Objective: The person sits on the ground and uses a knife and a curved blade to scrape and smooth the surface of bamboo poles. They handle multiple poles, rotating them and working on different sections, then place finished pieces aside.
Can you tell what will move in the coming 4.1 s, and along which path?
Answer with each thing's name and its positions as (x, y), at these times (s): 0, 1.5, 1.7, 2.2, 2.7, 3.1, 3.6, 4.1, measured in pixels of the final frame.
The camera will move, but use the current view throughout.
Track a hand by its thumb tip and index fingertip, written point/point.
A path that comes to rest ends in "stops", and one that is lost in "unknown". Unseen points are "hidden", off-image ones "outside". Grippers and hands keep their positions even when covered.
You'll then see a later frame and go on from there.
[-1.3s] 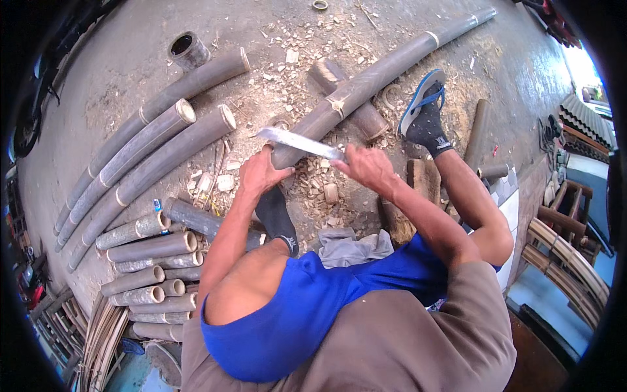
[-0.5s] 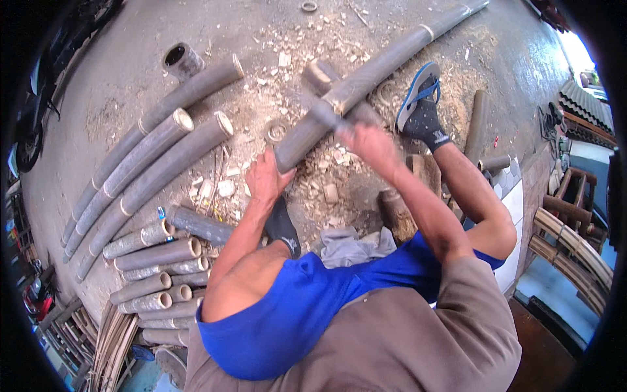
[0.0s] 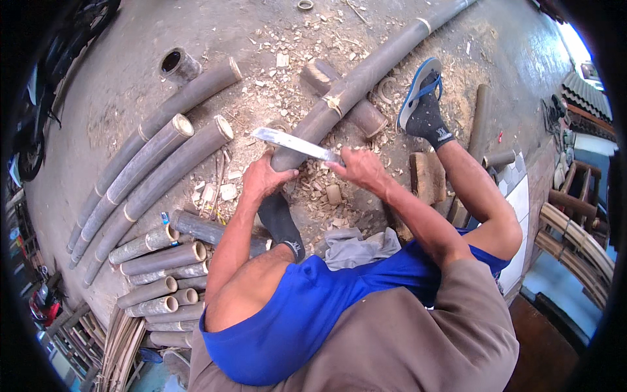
long-bladed steel knife: (300, 146) (352, 92) (346, 95) (344, 99) (318, 119) (344, 94) (343, 91) (360, 85)
left hand: (295, 174)/(275, 157) (297, 177)/(272, 151) (296, 172)/(275, 146) (298, 172)/(276, 145) (297, 173)/(274, 147) (297, 171)/(276, 148) (299, 177)/(280, 151) (299, 174)/(280, 145)
right hand: (332, 154)/(351, 152) (353, 134)/(367, 137) (354, 122)/(369, 134) (354, 129)/(370, 134) (351, 128)/(366, 135) (349, 134)/(364, 140) (347, 132)/(363, 139) (359, 122)/(370, 128)

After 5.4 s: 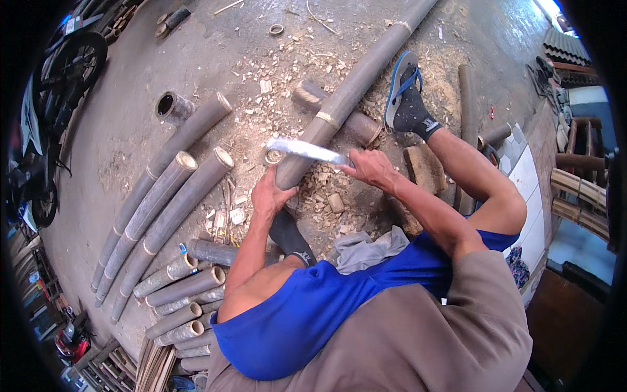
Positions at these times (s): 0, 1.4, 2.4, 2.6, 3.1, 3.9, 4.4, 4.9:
long-bladed steel knife: (313, 152) (316, 141) (324, 134) (352, 94) (351, 99) (342, 114) (343, 117) (323, 142)
left hand: (295, 190)/(276, 163) (300, 190)/(278, 164) (302, 193)/(279, 168) (304, 193)/(282, 167) (307, 189)/(285, 162) (310, 191)/(290, 166) (311, 190)/(291, 169) (312, 190)/(295, 171)
right hand: (343, 154)/(363, 151) (342, 153)/(360, 151) (345, 154)/(365, 155) (355, 137)/(370, 144) (359, 128)/(373, 137) (354, 137)/(372, 144) (357, 136)/(373, 139) (356, 141)/(371, 140)

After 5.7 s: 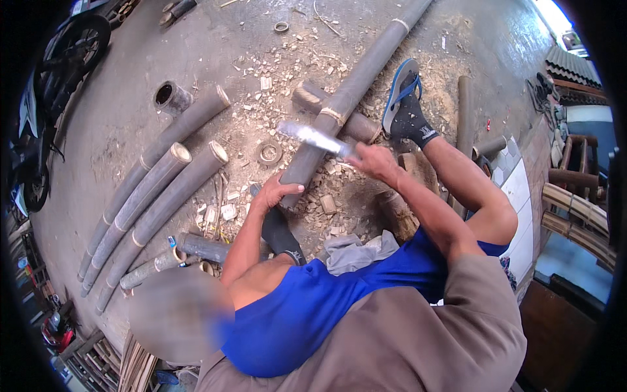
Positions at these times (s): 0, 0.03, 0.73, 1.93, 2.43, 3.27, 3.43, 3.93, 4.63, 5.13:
long-bladed steel knife: (321, 140) (337, 124) hidden (338, 166) (322, 178) stops
long gray-brown bamboo pole: (359, 80) (359, 80) (346, 79) (274, 137) (190, 227) (162, 260) (152, 259) (132, 251) (115, 262) (109, 258)
left hand: (302, 189)/(297, 174) (302, 189)/(297, 174) (306, 186)/(301, 170) (247, 220)/(226, 201) (186, 275)/(163, 274) (182, 216)/(196, 200) (162, 234)/(179, 215) (143, 224)/(155, 215) (147, 210)/(154, 207) (233, 242)/(221, 237)
right hand: (350, 141)/(363, 148) (351, 140)/(365, 147) (381, 121)/(379, 145) (356, 141)/(370, 131) (313, 110)/(282, 89) (287, 150)/(253, 122) (339, 121)/(312, 88) (285, 135)/(268, 109) (259, 141)/(234, 114) (197, 169)/(183, 147)

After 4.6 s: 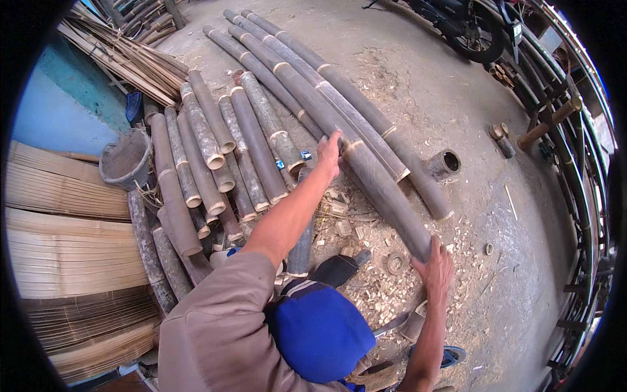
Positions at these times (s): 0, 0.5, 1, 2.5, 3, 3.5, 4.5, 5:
long gray-brown bamboo pole: (321, 112) (340, 116) (348, 162) stops
short notched bamboo block: (417, 318) (417, 318) (417, 318) (417, 318) (417, 318) (429, 310) (429, 299) (429, 299)
white flip-flop with blue strap: (243, 261) (243, 261) (245, 265) (228, 253) hidden hidden hidden hidden
left hand: (339, 131)/(336, 134) (319, 239)/(319, 222) (251, 276)/(250, 270) (186, 330)/(189, 324) (198, 311)/(199, 302) (208, 303)/(209, 293) (244, 284)/(247, 273) (276, 273)/(277, 262)
right hand: (413, 262)/(435, 238) (388, 202)/(408, 188) (396, 294)/(407, 290) (503, 258)/(519, 240) (572, 322)/(575, 293) (427, 339)/(422, 333) (361, 354)/(376, 361) (380, 347)/(397, 353)

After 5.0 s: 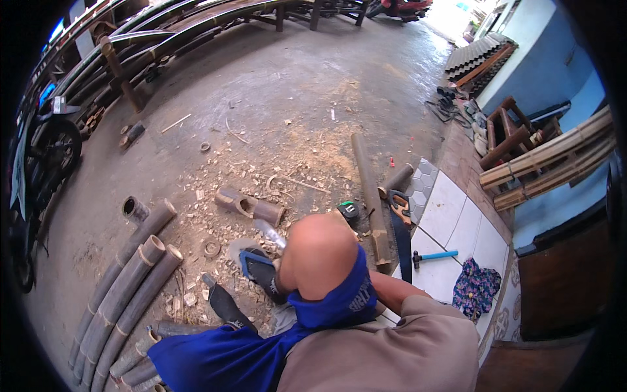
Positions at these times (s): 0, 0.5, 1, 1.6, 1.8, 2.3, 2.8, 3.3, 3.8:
long-bladed steel knife: (271, 234) (295, 202) (290, 197) (283, 200) (281, 201) (274, 203) stops
long gray-brown bamboo pole: (130, 316) (130, 316) (130, 316) (130, 316) (130, 316) (130, 316) (130, 316) (130, 316) (124, 336)
short notched bamboo block: (250, 206) (250, 206) (250, 206) (250, 206) (248, 204) (246, 204) (229, 233) stops
short dark gray bamboo tube: (181, 329) (181, 329) (181, 329) (181, 329) (181, 329) (186, 336) (195, 344) (182, 345) (182, 345)
left hand: (246, 348)/(240, 347) outside (254, 383)/(253, 380) (288, 357)/(283, 358) (290, 352)/(287, 352) (212, 330)/(187, 344) (227, 344)/(198, 351) (174, 277)/(153, 279) (173, 281)/(153, 293)
right hand: (306, 238)/(314, 218) (309, 224)/(313, 194) (313, 207)/(309, 188) (278, 187)/(268, 179) (272, 208)/(257, 190) (263, 214)/(263, 190) (246, 256)/(248, 230) (177, 248)/(182, 231) (185, 270)/(192, 258)

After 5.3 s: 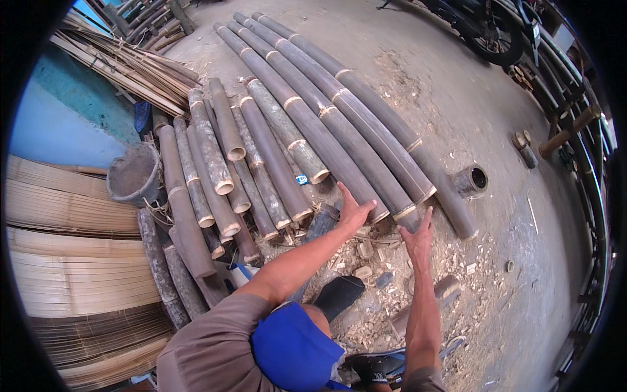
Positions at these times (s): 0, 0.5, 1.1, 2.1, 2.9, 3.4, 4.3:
long gray-brown bamboo pole: (331, 116) (326, 109) (329, 112) (326, 137) stops
long gray-brown bamboo pole: (299, 112) (297, 106) (303, 125) stops
short mottled pale bamboo tube: (285, 129) (285, 129) (291, 136) (187, 146) (195, 182) stops
short dark gray bamboo tube: (315, 235) (315, 235) (315, 235) (315, 235) (315, 235) (277, 239) (175, 256)
left hand: (375, 201)/(336, 183) (374, 195)/(338, 177) (333, 162)/(297, 160) (213, 200)/(199, 188) (289, 235)/(271, 215) (291, 252)/(260, 224) (172, 242)/(156, 230)
right hand: (403, 228)/(432, 209) (411, 213)/(421, 213) (403, 223)/(415, 216) (404, 273)/(408, 268) (393, 279)/(400, 273) (388, 280)/(397, 274) (388, 276)/(400, 269)

